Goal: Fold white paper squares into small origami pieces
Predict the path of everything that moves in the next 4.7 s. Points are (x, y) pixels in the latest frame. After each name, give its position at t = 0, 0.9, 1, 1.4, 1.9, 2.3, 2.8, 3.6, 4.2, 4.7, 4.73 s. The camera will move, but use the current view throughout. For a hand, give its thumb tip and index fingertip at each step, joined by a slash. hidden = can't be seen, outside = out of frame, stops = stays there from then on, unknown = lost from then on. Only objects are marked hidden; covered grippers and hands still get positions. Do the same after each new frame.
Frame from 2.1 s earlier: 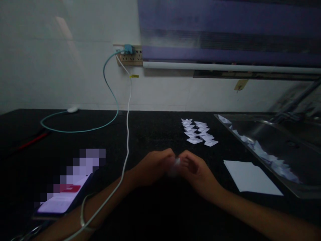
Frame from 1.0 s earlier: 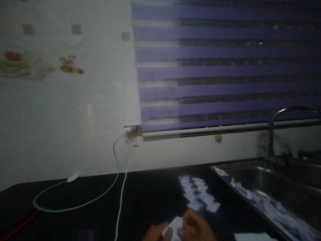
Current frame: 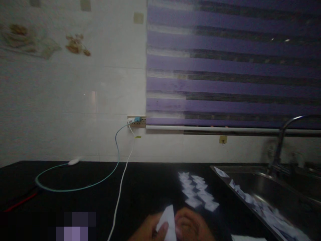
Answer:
folded white origami paper: (168, 223) (171, 226) (172, 229) (170, 218) (171, 223) (170, 220) (167, 216) (173, 229) (171, 222) (170, 216) (169, 215)
left hand: (170, 223)/(172, 221) (175, 228)/(179, 230) (176, 231)/(179, 237) (174, 228)/outside (174, 229)/outside (172, 226)/(175, 237) (170, 215)/(173, 234) (169, 227)/(174, 239) (167, 210)/(168, 234) (169, 217)/(169, 229) (169, 218)/(168, 230)
right hand: (175, 232)/(176, 228) (173, 230)/(175, 228) (170, 234)/(174, 238) (173, 228)/(174, 228) (178, 230)/(174, 231) (181, 235)/(168, 222) (178, 238)/(162, 217) (172, 231)/(172, 233) (172, 230)/(174, 239) (173, 224)/(175, 235) (174, 223)/(176, 236)

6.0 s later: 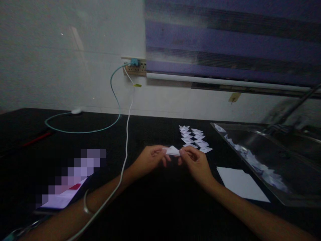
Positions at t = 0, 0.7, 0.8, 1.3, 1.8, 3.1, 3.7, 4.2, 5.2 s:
folded white origami paper: (173, 151) (170, 156) (169, 157) (172, 156) (169, 155) (167, 161) (168, 154) (164, 149) (170, 153)
left hand: (169, 150)/(171, 156) (174, 162)/(172, 163) (173, 162)/(171, 169) (171, 156)/(173, 168) (170, 155)/(170, 158) (169, 162)/(167, 163) (173, 165)/(170, 165) (170, 156)/(165, 160) (173, 161)/(171, 165)
right hand: (179, 150)/(179, 155) (176, 154)/(179, 155) (175, 156)/(178, 158) (177, 153)/(180, 155) (177, 159)/(174, 157) (177, 166)/(171, 160) (174, 162)/(180, 161) (176, 158)/(176, 158) (174, 161)/(175, 167)

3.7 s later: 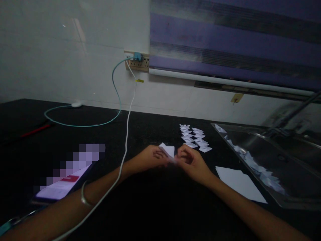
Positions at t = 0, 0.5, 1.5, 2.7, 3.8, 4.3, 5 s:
folded white origami paper: (168, 151) (164, 146) (170, 150) (171, 161) (170, 158) (171, 162) (170, 167)
left hand: (172, 162)/(169, 162) (169, 153)/(165, 157) (173, 159)/(170, 162) (171, 162)/(174, 174) (169, 156)/(164, 166) (170, 162)/(168, 169) (168, 167)/(164, 172)
right hand: (173, 160)/(179, 158) (176, 155)/(176, 155) (173, 159)/(174, 165) (174, 157)/(174, 163) (177, 153)/(177, 157) (171, 158)/(170, 160) (171, 160)/(172, 165)

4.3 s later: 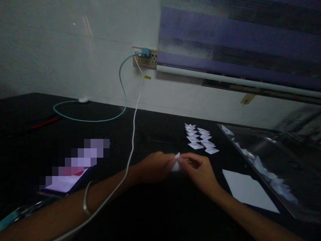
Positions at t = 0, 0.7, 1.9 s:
left hand: (175, 162)/(172, 170) (174, 168)/(169, 172) (176, 148)/(169, 172)
right hand: (177, 158)/(176, 160) (177, 160)/(178, 165) (184, 165)/(181, 165)

